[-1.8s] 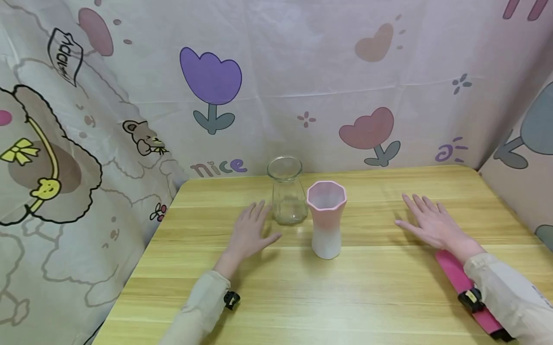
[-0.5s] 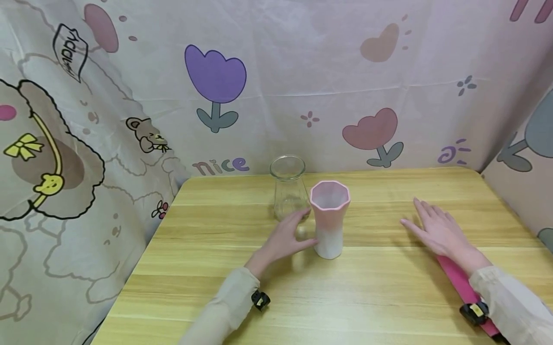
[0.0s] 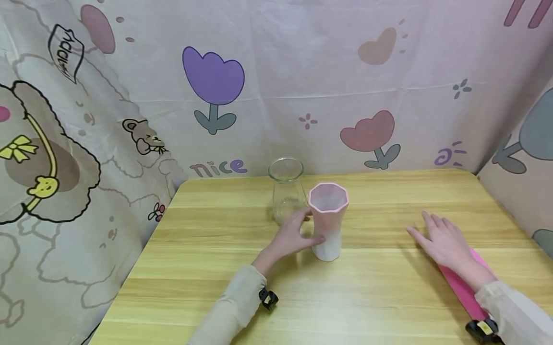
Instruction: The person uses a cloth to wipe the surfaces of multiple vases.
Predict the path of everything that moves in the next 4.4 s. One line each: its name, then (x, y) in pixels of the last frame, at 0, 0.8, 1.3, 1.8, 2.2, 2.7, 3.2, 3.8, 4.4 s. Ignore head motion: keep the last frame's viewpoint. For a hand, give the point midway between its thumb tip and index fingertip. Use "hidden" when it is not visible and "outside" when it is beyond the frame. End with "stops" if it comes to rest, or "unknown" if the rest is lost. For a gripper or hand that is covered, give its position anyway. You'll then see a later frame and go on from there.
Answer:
rolled pink cloth: (468, 293) (468, 293) (472, 295) (472, 293) (471, 292) (454, 274) (429, 256) (381, 237) (357, 234)
right hand: (415, 221) (441, 242) (453, 255) unknown

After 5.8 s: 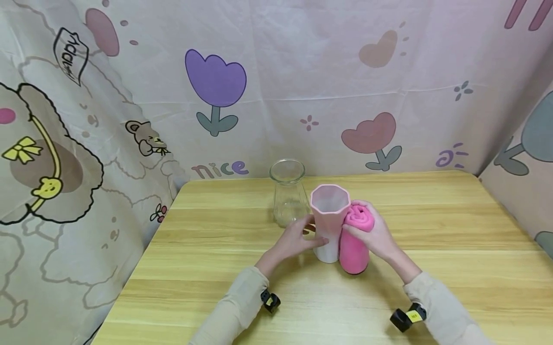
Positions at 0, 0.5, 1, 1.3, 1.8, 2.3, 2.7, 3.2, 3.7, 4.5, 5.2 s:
rolled pink cloth: (355, 239) (358, 224) (356, 231) (360, 237) (362, 240) (362, 242) (369, 252) (369, 250) (361, 237) (360, 233) (371, 258)
right hand: (345, 215) (346, 208) (340, 215) (340, 220) (340, 225) (338, 227) (336, 236) (338, 233) (342, 219) (342, 213) (334, 242)

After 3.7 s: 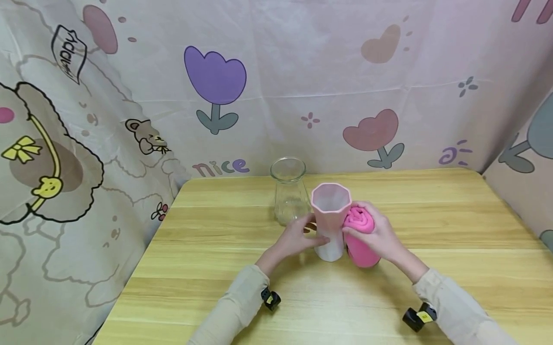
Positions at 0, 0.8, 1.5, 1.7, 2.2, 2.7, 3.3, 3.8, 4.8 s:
rolled pink cloth: (362, 237) (361, 232) (373, 258) (373, 258) (368, 241) (368, 227) (373, 231) stops
right hand: (343, 218) (343, 212) (335, 241) (336, 241) (340, 220) (348, 205) (352, 208) stops

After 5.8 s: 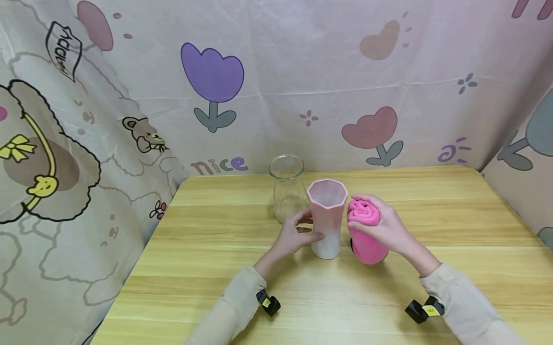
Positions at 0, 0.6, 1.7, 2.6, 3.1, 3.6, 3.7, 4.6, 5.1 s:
rolled pink cloth: (367, 232) (363, 221) (369, 251) (362, 243) (361, 219) (361, 234) (362, 237) (373, 257) (366, 245)
right hand: (348, 210) (345, 202) (333, 232) (337, 219) (346, 198) (338, 215) (336, 218) (332, 242) (336, 223)

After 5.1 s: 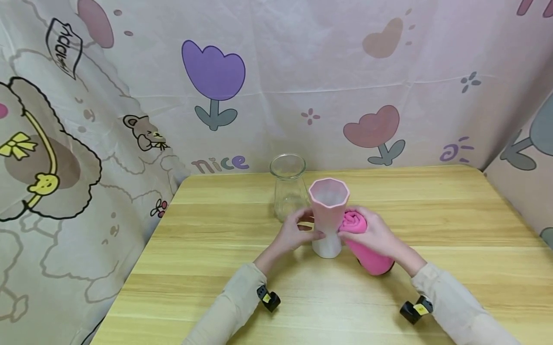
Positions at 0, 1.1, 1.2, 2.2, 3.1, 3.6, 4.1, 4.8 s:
rolled pink cloth: (367, 244) (370, 226) (373, 228) (374, 231) (374, 234) (371, 237) (367, 230) (362, 224)
right hand: (337, 223) (352, 203) (355, 204) (355, 207) (355, 209) (351, 213) (351, 208) (344, 205)

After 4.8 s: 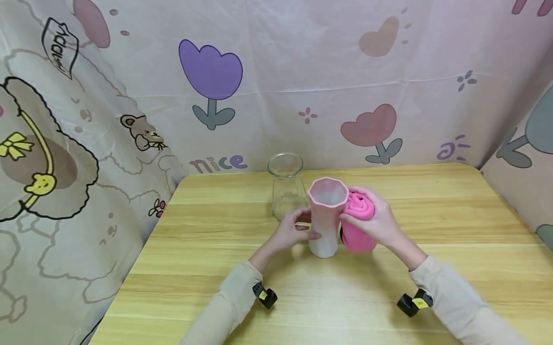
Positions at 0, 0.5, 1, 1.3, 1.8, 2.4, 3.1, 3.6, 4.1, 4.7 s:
rolled pink cloth: (359, 222) (363, 246) (371, 257) (367, 246) (363, 229) (362, 220) (364, 248) (371, 260) (368, 257) (360, 232)
right hand: (341, 204) (330, 225) (327, 239) (330, 225) (340, 205) (344, 198) (330, 227) (326, 246) (326, 239) (339, 206)

